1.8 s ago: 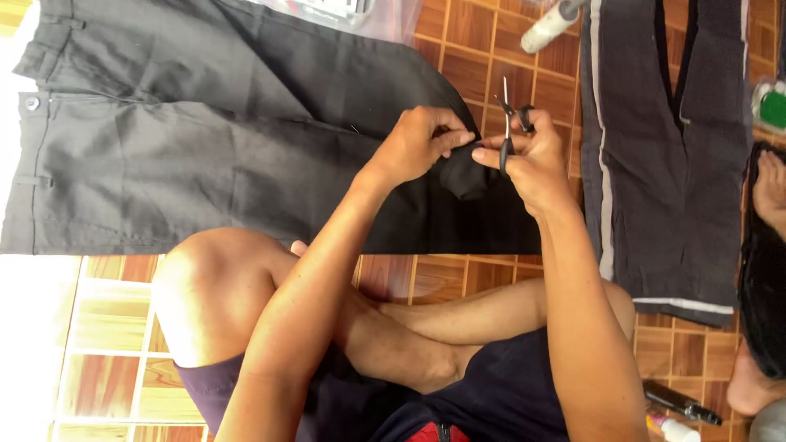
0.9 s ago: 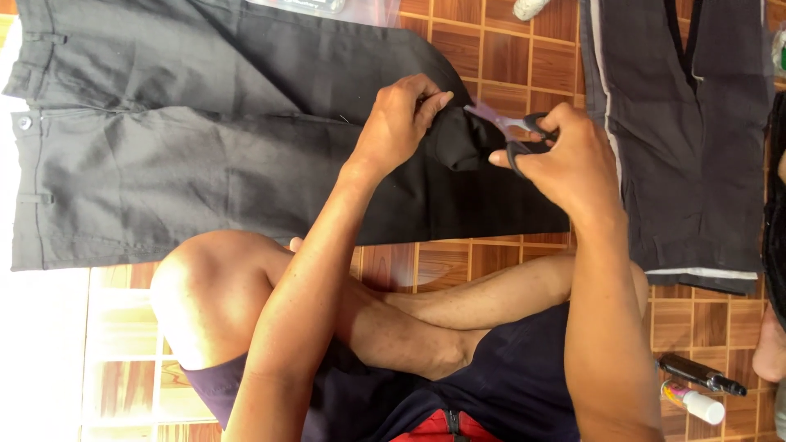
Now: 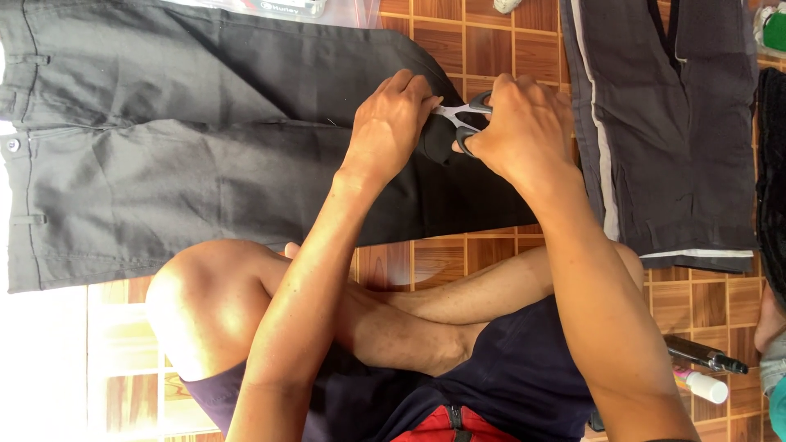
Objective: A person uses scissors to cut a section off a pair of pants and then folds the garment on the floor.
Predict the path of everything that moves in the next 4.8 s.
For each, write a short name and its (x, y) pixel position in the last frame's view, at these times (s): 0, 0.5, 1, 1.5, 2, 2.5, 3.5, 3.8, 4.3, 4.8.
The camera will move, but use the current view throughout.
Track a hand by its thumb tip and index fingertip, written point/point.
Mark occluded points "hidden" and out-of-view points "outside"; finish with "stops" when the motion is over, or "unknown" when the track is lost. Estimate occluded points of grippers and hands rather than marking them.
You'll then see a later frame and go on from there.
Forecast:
black-handled scissors: (462, 118) (480, 110) (535, 162) (582, 147) (493, 162) (488, 155) (472, 134) (473, 133) (470, 131) (465, 132)
dark gray dress pants: (264, 133) (259, 146) (259, 146) (259, 146) (338, 151) (311, 141) (274, 126) (279, 116) (289, 110) (292, 108)
left hand: (430, 99)/(419, 104) (358, 40)/(371, 42) (339, 60)/(351, 89) (418, 50)/(410, 37) (414, 201)/(398, 168) (446, 181)/(450, 130) (453, 165)/(449, 143) (459, 169)/(461, 140) (465, 171)/(465, 136) (459, 156)/(462, 139)
right hand: (471, 146)/(499, 113) (469, 137)/(510, 130) (513, 164)/(513, 174) (557, 138)/(555, 153) (459, 174)/(481, 145) (452, 168)/(461, 151) (437, 170)/(452, 154) stops

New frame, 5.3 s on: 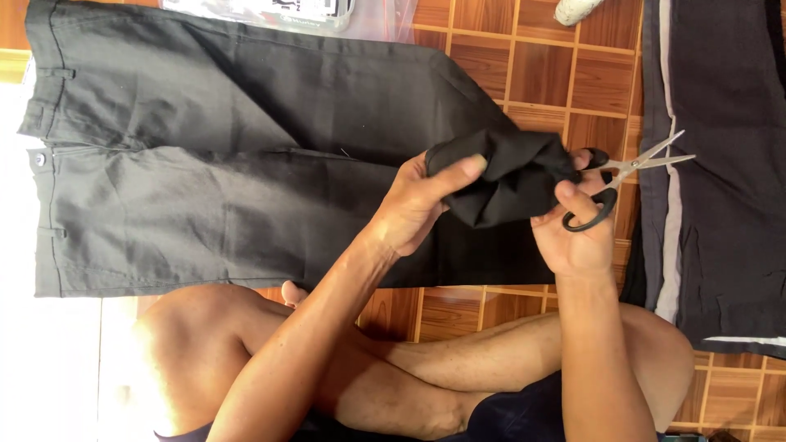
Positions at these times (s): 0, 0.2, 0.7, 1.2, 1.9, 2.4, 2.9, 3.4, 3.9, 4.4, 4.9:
black-handled scissors: (614, 178) (586, 179) (535, 202) (564, 188) (523, 193) (538, 203) (556, 197) (543, 207) (553, 203) (560, 199) (558, 195)
dark gray dress pants: (292, 160) (298, 166) (307, 170) (346, 176) (352, 184) (353, 183) (354, 191) (353, 187) (345, 183) (340, 181) (338, 176)
left hand: (477, 168)/(481, 162) (465, 167)/(471, 181) (472, 242)/(477, 204) (485, 233)/(476, 183) (461, 203)/(467, 156) (461, 212)/(463, 135) (448, 212)/(481, 182) (463, 186)/(454, 210) (456, 237)/(478, 212) (484, 220)/(482, 205) (465, 211)/(481, 184)
right hand: (558, 187)/(581, 164) (536, 184)/(562, 173) (491, 207)/(539, 190) (524, 179)/(577, 171) (483, 213)/(534, 183) (499, 214)/(539, 183) (516, 205)/(550, 186) (488, 232)/(539, 191) (501, 206)/(540, 200) (508, 213)/(544, 195) (514, 203)/(563, 187)

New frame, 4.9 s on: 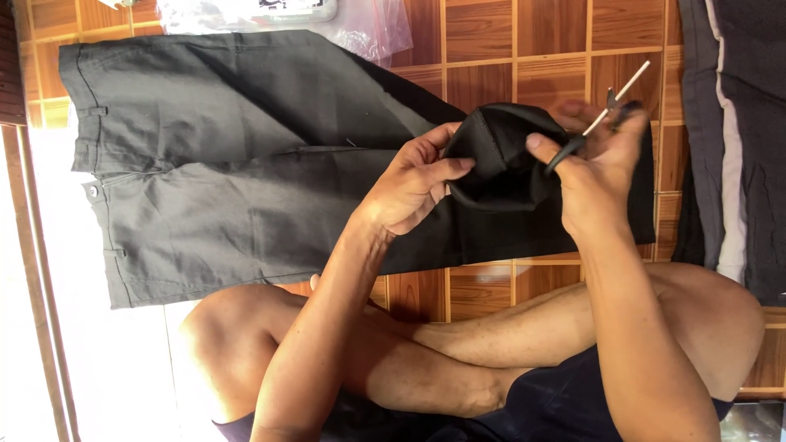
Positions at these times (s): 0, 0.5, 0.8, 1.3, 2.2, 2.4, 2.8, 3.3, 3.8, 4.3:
black-handled scissors: (593, 126) (564, 145) (569, 144) (571, 144) (569, 154) (565, 156) (568, 159) (572, 156) (560, 156) (571, 149)
left hand: (467, 168)/(484, 133) (478, 172)/(477, 131) (482, 173)/(470, 130) (513, 184)/(485, 126) (501, 168)/(492, 162) (464, 140)/(471, 171) (482, 166)/(493, 165) (510, 186)/(505, 172) (513, 188)/(501, 178) (486, 159)/(495, 168)
right hand: (538, 147)/(598, 114) (517, 159)/(573, 127) (521, 161)/(572, 133) (514, 157)/(562, 135) (502, 180)/(555, 140) (500, 185)/(555, 144) (503, 185)/(556, 144) (502, 183)/(554, 141) (504, 181)/(551, 147) (509, 184)/(555, 146)

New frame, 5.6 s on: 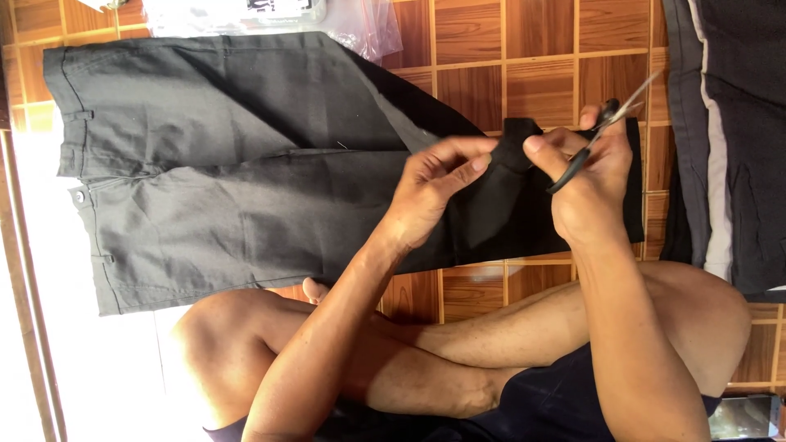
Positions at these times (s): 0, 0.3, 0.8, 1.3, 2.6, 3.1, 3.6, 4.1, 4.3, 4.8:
black-handled scissors: (592, 138) (606, 127) (531, 142) (536, 182) (459, 281) stops
dark gray dress pants: (292, 160) (291, 172) (263, 179) (231, 209) (94, 261) (100, 272) (273, 180) (314, 188) (320, 182) (304, 188)
left hand: (484, 158)/(493, 142) (508, 199)/(485, 153) (371, 145)/(372, 130) (451, 203)/(427, 171) (316, 203)/(299, 209) (425, 300)/(386, 266) (370, 258)/(356, 240) (419, 136)/(364, 76) (428, 144)/(371, 79) (459, 124)/(446, 51)
right hand: (529, 137)/(582, 125) (551, 119)/(588, 129) (493, 165)/(542, 137) (490, 191)/(517, 190) (458, 151)/(427, 147) (604, 107)/(601, 90) (707, 27)/(655, 61) (690, 117)/(697, 101) (659, 105)/(677, 82) (474, 96)/(470, 37)

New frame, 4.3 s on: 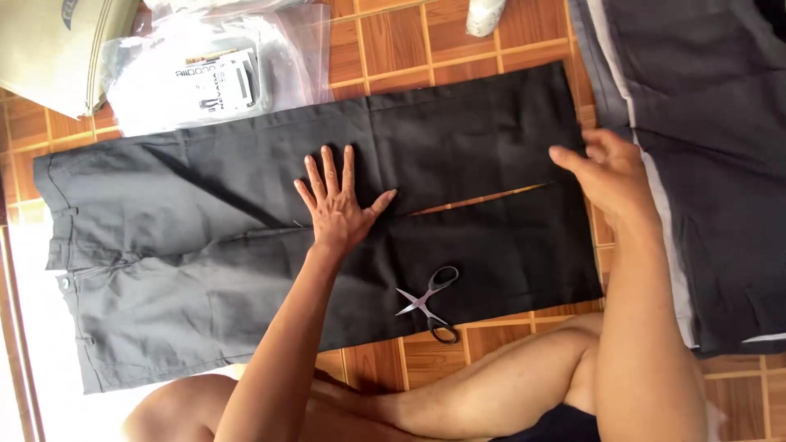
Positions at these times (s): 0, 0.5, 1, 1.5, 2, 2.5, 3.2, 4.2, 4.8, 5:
dark gray dress pants: (305, 227) (292, 232) (292, 232) (290, 237) (305, 228) stops
left hand: (393, 196)/(345, 150) (415, 180)/(398, 128) (421, 188)/(404, 141) (414, 179)/(401, 153) (411, 180)/(397, 146) (413, 188)/(385, 146) (258, 217)/(225, 203) (229, 193)/(169, 163) (163, 183)/(126, 171) (164, 184)/(120, 171)
right hand: (560, 157)/(573, 140) (418, 157)/(408, 118) (449, 101)/(444, 79) (446, 142)/(445, 154) (448, 115)/(452, 90) (480, 142)/(489, 104) (492, 141)/(499, 103) unknown

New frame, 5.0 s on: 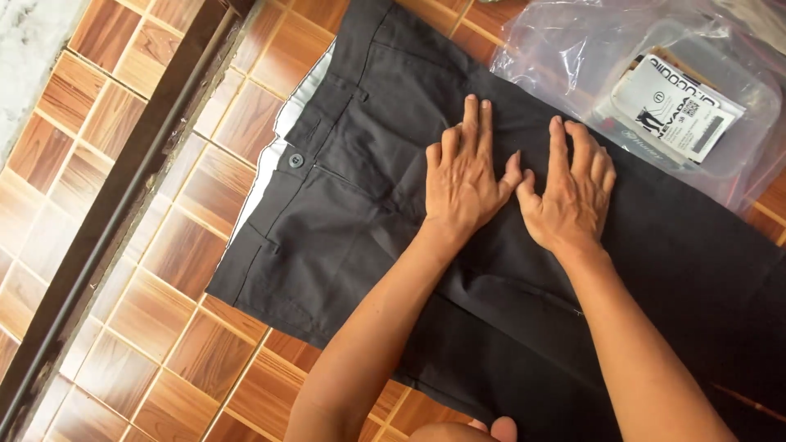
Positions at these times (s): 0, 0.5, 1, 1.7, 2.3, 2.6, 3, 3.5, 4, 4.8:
left hand: (516, 156)/(484, 101) (469, 136)/(445, 76) (469, 137)/(447, 74) (476, 143)/(428, 75) (474, 135)/(424, 63) (471, 132)/(422, 53) (440, 103)/(388, 30) (442, 97)/(390, 28) (447, 91)/(381, 23) (619, 280)/(613, 213)
right hand: (527, 171)/(553, 118) (541, 173)/(573, 118) (544, 174)/(564, 122) (478, 130)/(479, 79) (437, 63)/(406, 26) (431, 55)/outside (425, 44)/(401, 9) outside/(400, 2) (471, 145)/(474, 95) outside

